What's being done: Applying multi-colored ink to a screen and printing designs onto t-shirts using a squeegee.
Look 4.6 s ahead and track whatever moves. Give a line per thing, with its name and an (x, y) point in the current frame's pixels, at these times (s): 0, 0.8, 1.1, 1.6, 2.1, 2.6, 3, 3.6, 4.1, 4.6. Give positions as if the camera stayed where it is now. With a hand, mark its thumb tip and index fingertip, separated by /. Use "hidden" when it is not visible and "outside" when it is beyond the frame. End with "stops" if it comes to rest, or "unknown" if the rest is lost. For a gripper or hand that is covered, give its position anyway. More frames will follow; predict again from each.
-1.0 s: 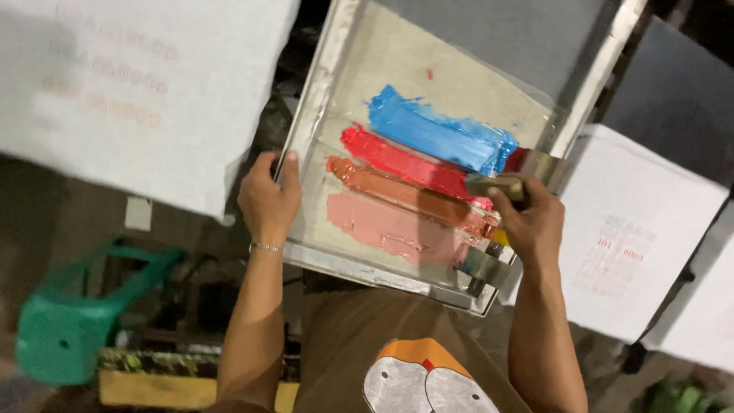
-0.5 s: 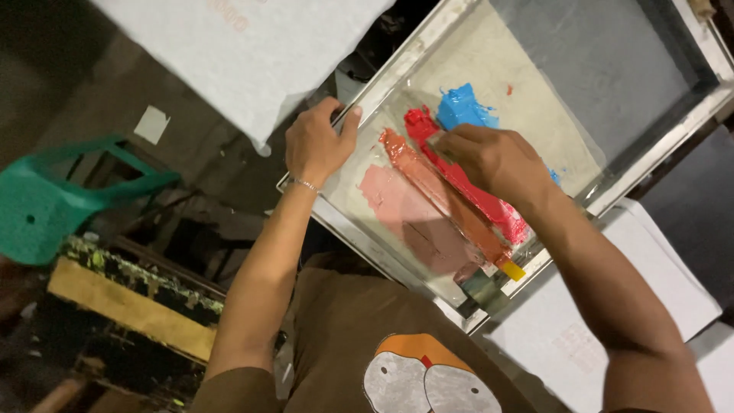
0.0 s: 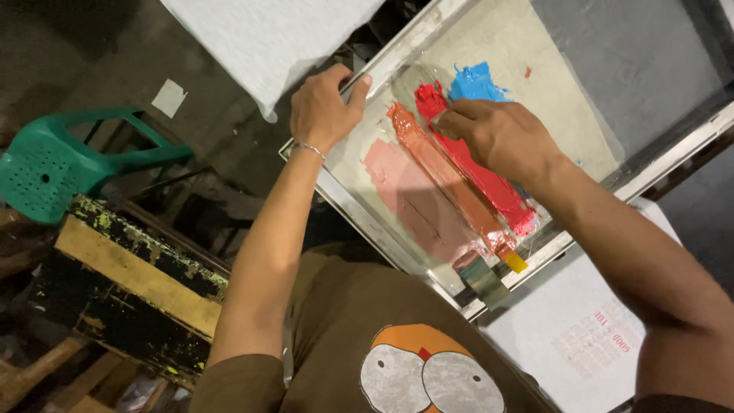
narrow olive-green squeegee: (443, 124) (519, 199) (444, 126) (488, 176) (494, 172) (465, 154) (519, 212) (546, 245) stops
wide squeegee with red blade: (584, 205) (584, 205) (584, 205) (584, 205) (584, 205) (584, 205) (584, 205) (584, 205) (591, 209) (520, 102)
right hand: (479, 127)/(448, 130) (528, 200)/(512, 192) (480, 127)/(454, 132) (534, 185)/(488, 178) (514, 171)/(490, 173) (507, 151)/(471, 154) (548, 214)/(520, 213) (547, 244)/(570, 247) (587, 210)/(611, 224) (527, 108)/(526, 98)

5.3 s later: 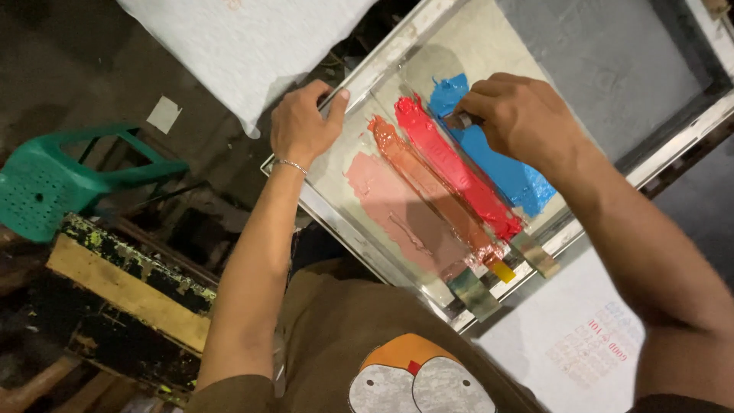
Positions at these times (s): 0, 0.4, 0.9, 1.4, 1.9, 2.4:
wide squeegee with red blade: (462, 118) (500, 162) (528, 164) (473, 128) (516, 175) (586, 191)
right hand: (487, 109)/(462, 119) (512, 151)/(499, 163) (517, 163)/(517, 168) (479, 121)/(476, 130) (519, 169)/(516, 175) (581, 199)/(586, 187)

